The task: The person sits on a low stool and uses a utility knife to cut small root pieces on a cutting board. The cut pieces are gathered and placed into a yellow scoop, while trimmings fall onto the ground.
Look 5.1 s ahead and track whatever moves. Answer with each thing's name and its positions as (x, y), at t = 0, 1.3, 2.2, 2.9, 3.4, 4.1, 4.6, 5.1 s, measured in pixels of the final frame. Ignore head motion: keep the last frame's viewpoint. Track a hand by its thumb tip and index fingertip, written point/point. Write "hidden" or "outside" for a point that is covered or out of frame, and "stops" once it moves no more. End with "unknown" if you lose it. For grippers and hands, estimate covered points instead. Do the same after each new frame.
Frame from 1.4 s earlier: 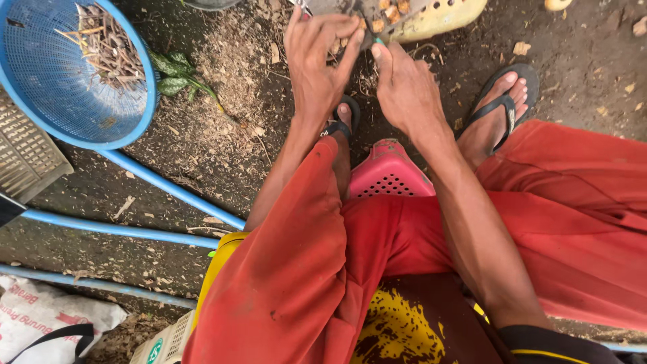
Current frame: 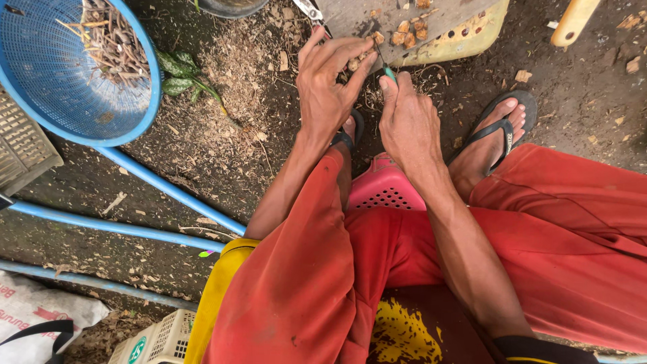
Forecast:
teal utility knife: (388, 72) (394, 63) (390, 69) (387, 60) (384, 54) (388, 54) (391, 64) (388, 69)
knobby brown root stalk: (358, 59) (369, 52) (360, 39) hidden hidden (362, 48) stops
left hand: (371, 58)/(367, 42) (366, 61)/(373, 37) (373, 47)/(358, 24) (367, 47)/(356, 36) (360, 41)/(341, 50) (363, 55)/(355, 42) (362, 51)/(359, 34) (361, 52)/(357, 36)
right hand: (385, 78)/(395, 90) (401, 70)/(397, 99) (392, 78)/(393, 90) (387, 69)/(389, 79) (386, 62)/(391, 69) (393, 66)/(386, 77) (392, 71)/(391, 87) (388, 76)/(390, 87)

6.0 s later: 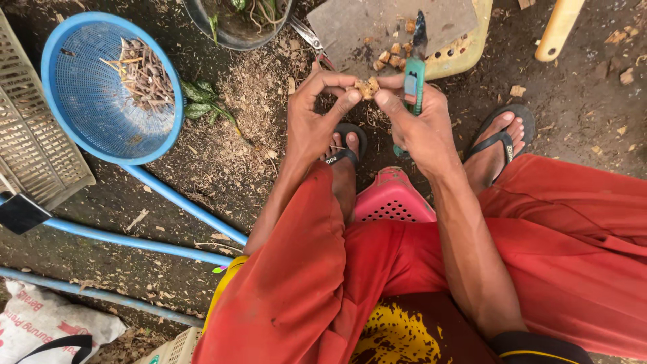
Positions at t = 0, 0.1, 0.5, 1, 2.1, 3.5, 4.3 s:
teal utility knife: (414, 81) (415, 82) (412, 85) (405, 92) (415, 88) (372, 97) (374, 86)
knobby brown root stalk: (365, 88) (366, 91) (361, 101) (355, 102) (362, 86) (351, 77) (353, 79)
left hand: (354, 95)/(350, 83) (358, 98)/(352, 86) (342, 99)/(336, 94) (356, 117)/(348, 95) (362, 100)/(353, 77) (357, 80)/(351, 72) (355, 93)/(348, 71)
right hand: (383, 95)/(379, 89) (380, 98)/(376, 88) (377, 102)/(368, 91) (371, 108)/(365, 92) (382, 96)/(389, 81) (370, 104)/(380, 112) (376, 94)/(378, 106)

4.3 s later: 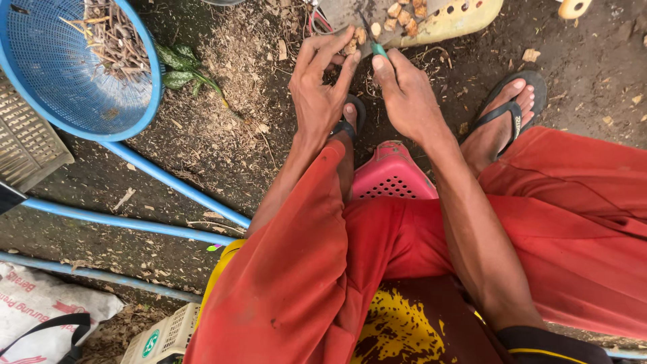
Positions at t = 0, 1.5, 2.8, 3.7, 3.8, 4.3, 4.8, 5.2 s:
teal utility knife: (377, 49) (371, 51) (388, 124) (549, 12) (572, 3) (510, 13) (429, 34) (426, 10)
bunch of cut root pieces: (402, 15) (402, 15) (402, 15) (402, 15) (402, 15) (402, 15) (402, 15) (382, 20)
left hand: (357, 57)/(348, 30) (346, 40)/(322, 27) (327, 29)/(331, 15) outside/(350, 362) outside/(350, 356) outside/(364, 319) (378, 91)/(346, 7) (382, 67)/outside
right hand: (380, 58)/(382, 73) (366, 56)/(378, 65) (376, 132)/(384, 123) outside outside (474, 7)/outside (407, 43)/(428, 5) (413, 22)/outside

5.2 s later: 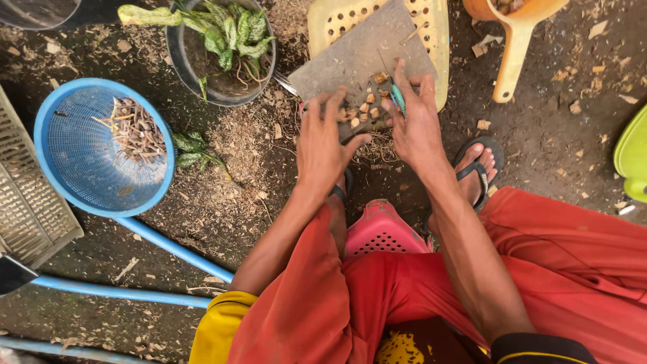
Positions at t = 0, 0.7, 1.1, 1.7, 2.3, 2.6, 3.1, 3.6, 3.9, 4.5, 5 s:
teal utility knife: (397, 98) (387, 86) (437, 70) (634, 13) (513, 29) (448, 48) (386, 57) (374, 82) (392, 111) (399, 118) (393, 123)
bunch of cut root pieces: (364, 107) (360, 97) (393, 86) (543, 3) outside stops
plant cutting with speckled leaves: (199, 153) (199, 153) (199, 153) (199, 153) (199, 153) (199, 153) (207, 161) (219, 161) (215, 103) (286, 63) (280, 82)
left hand: (366, 140)/(343, 89) (364, 113)/(359, 77) (401, 98)/(403, 59) (572, 2)/outside (369, 108)/(360, 80) (330, 189)/(323, 184) (242, 185)/(234, 190) (258, 197)/(253, 189) (301, 154)/(296, 154) (361, 88)/(348, 90) (359, 91)/(345, 96)
right hand: (389, 106)/(394, 62) (374, 95)/(372, 80) (412, 80)/(411, 66) outside (482, 30)/(467, 34) (415, 51)/(410, 56) (362, 70)/(358, 72) (353, 93)/(348, 92) (369, 122)/(361, 114) (395, 125)/(398, 108) (389, 128)/(391, 103)

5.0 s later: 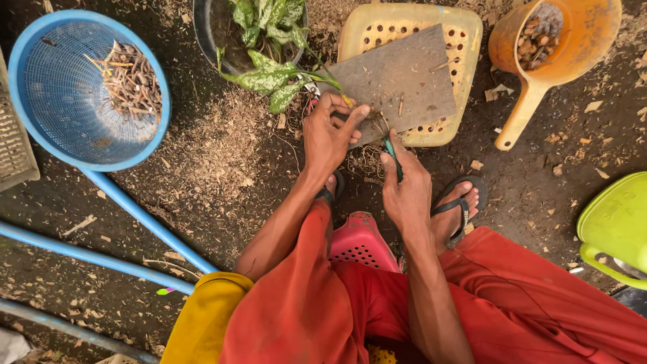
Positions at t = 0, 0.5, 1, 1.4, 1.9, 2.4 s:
teal utility knife: (390, 151) (385, 146) (384, 141) (379, 144) (382, 153) (394, 121)
plant cutting with speckled leaves: (288, 79) (285, 90) (288, 97) (288, 97) (283, 96) (277, 91)
right hand: (386, 154)/(393, 130) (383, 151)/(391, 128) (381, 151)/(391, 127) (376, 153)/(386, 127) (378, 161)/(387, 136) (384, 124)/(396, 115)

